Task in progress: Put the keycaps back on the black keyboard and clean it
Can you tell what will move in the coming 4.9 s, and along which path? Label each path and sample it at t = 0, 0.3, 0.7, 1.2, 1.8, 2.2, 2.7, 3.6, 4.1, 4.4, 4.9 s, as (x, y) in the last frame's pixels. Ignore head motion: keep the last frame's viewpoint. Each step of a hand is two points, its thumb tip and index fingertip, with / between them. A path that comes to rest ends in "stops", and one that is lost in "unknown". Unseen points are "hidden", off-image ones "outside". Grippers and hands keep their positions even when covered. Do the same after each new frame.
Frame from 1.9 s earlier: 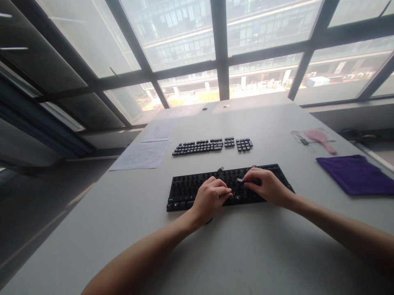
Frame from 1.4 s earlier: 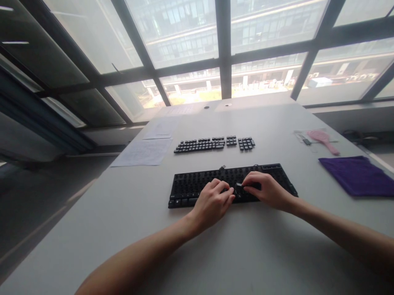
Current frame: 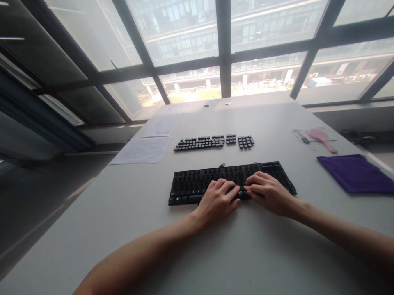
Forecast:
wide black keycap: hidden hidden hidden (243, 146) (242, 147) (241, 147) (265, 170) (274, 185) (277, 189) stops
small black keycap: hidden hidden hidden hidden hidden (244, 146) (270, 164) (276, 182) (277, 183) (277, 185) (283, 190)
left hand: (239, 201)/(241, 188) (238, 199)/(241, 189) (235, 196)/(239, 187) (236, 193)/(239, 182) (240, 147)/(241, 145) (241, 148)/(242, 150) (265, 171)/(264, 171) (277, 185)/(274, 188) (278, 188)/(274, 191) (278, 189)/(272, 192) (272, 179)/(270, 181)
right hand: (249, 192)/(245, 194) (248, 191)/(247, 195) (251, 188)/(248, 190) (254, 179)/(249, 180) (248, 146)/(246, 147) (244, 148)/(245, 151) (273, 163)/(272, 164) (282, 184)/(281, 189) (281, 184)/(284, 191) (281, 185)/(284, 192) (281, 167)/(275, 167)

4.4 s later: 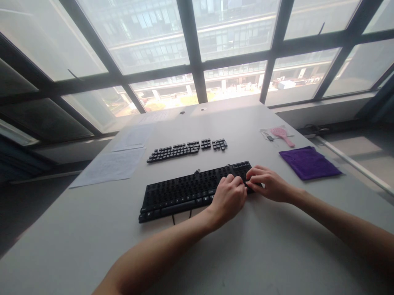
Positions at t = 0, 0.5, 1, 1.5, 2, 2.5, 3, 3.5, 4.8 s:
tall black keycap: (226, 146) (226, 146) (225, 147) (224, 149) (250, 178) (251, 180) (251, 181) (252, 182) hidden
left hand: (246, 188)/(243, 192) (240, 180)/(240, 182) (207, 192)/(209, 196) (201, 201)/(203, 204) (208, 203)/(214, 197) (209, 203)/(214, 198) (209, 202)/(215, 199) (209, 202)/(215, 199) (146, 164)/(148, 161)
right hand: (249, 184)/(252, 190) (248, 168)/(243, 168) (225, 150)/(225, 152) (227, 150)/(225, 152) (254, 181)/(255, 184) (255, 184)/(254, 187) (255, 184)/(257, 189) (255, 185)/(258, 190) (155, 164)/(156, 165)

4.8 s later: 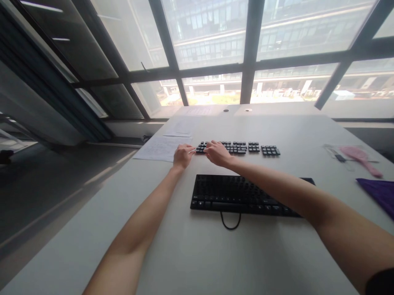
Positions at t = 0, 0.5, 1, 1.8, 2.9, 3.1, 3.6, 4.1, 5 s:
long black keycap: (196, 152) (195, 153) (199, 186) (197, 191) (198, 195) stops
small black keycap: hidden (199, 150) (207, 176) (206, 185) (206, 190) (206, 191) stops
left hand: (194, 152)/(196, 149) (195, 155)/(197, 153) (198, 188)/(200, 187) (195, 192)/(199, 191) (197, 196)/(200, 200) (197, 196)/(201, 197) (196, 195)/(201, 195) (195, 194)/(200, 193) (197, 195)/(199, 199)
right hand: (205, 154)/(205, 155) (200, 152)/(201, 155) (206, 176)/(205, 178) (206, 186)/(204, 189) (206, 191)/(203, 196) (205, 192)/(203, 197) (204, 195)/(205, 201) (212, 191)/(203, 195) (212, 195)/(206, 200)

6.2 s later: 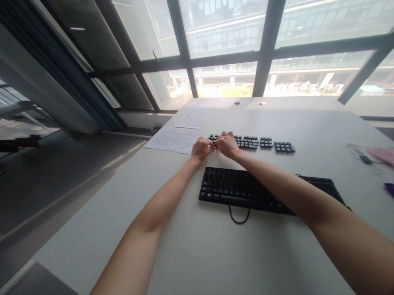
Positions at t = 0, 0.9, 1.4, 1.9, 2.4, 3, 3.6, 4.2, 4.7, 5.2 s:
small black keycap: (213, 146) (220, 183) (220, 184) (220, 184) (220, 183) (218, 189) stops
small black keycap: (216, 145) (227, 181) (227, 182) (226, 183) (224, 184) (224, 186) (222, 186) (223, 187) (223, 188) (224, 190)
left hand: (213, 147)/(215, 147) (220, 185)/(222, 186) (219, 185)/(222, 186) (218, 185)/(222, 189) (216, 185)/(222, 184) (213, 178)/(216, 179) (213, 180)/(218, 180) stops
right hand: (217, 144)/(217, 149) (230, 183)/(228, 183) (230, 184)/(228, 185) (230, 184)/(228, 185) (227, 185)/(225, 186) (225, 185)/(228, 194) (227, 186)/(224, 189) (226, 186)/(227, 193) (225, 186)/(227, 197) (232, 179)/(226, 182)

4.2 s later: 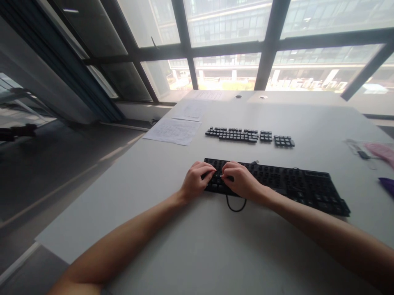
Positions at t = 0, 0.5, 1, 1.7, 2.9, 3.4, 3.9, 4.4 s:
small black keycap: hidden hidden hidden hidden (224, 166) (227, 174) (229, 176) (229, 178)
small black keycap: hidden hidden hidden hidden (229, 158) (233, 175) (232, 177) (232, 179)
left hand: (213, 172)/(217, 172) (213, 171)/(217, 172) (214, 171)/(217, 171) (214, 140)/(216, 137) (224, 167)/(224, 164) (226, 175)/(230, 176) (228, 178)/(231, 180) (228, 181)/(232, 181)
right hand: (224, 176)/(225, 183) (223, 177)/(224, 187) (230, 170)/(224, 173) (234, 145)/(228, 147) (231, 157)/(231, 159) (234, 176)/(233, 177) (232, 177)/(233, 182) (232, 179)/(235, 186)

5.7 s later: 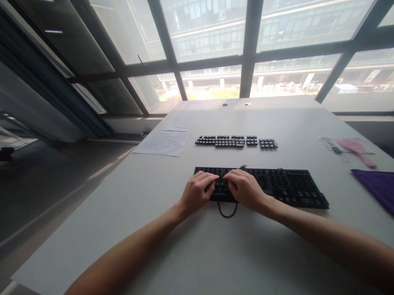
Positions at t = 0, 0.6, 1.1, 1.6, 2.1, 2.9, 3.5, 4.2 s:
small black keycap: hidden hidden (215, 145) (223, 169) (229, 183) (230, 186) stops
small black keycap: hidden hidden (218, 145) (230, 167) (234, 182) (233, 184) stops
left hand: (214, 182)/(220, 179) (215, 147)/(217, 144) (216, 146)/(217, 149) (222, 169)/(223, 169) (228, 183)/(231, 184) (230, 187)/(233, 191) stops
right hand: (229, 181)/(223, 182) (223, 146)/(222, 147) (219, 145)/(220, 149) (232, 167)/(232, 169) (236, 183)/(235, 183) (235, 184)/(234, 186) (235, 187)/(235, 191) (235, 186)/(236, 190)

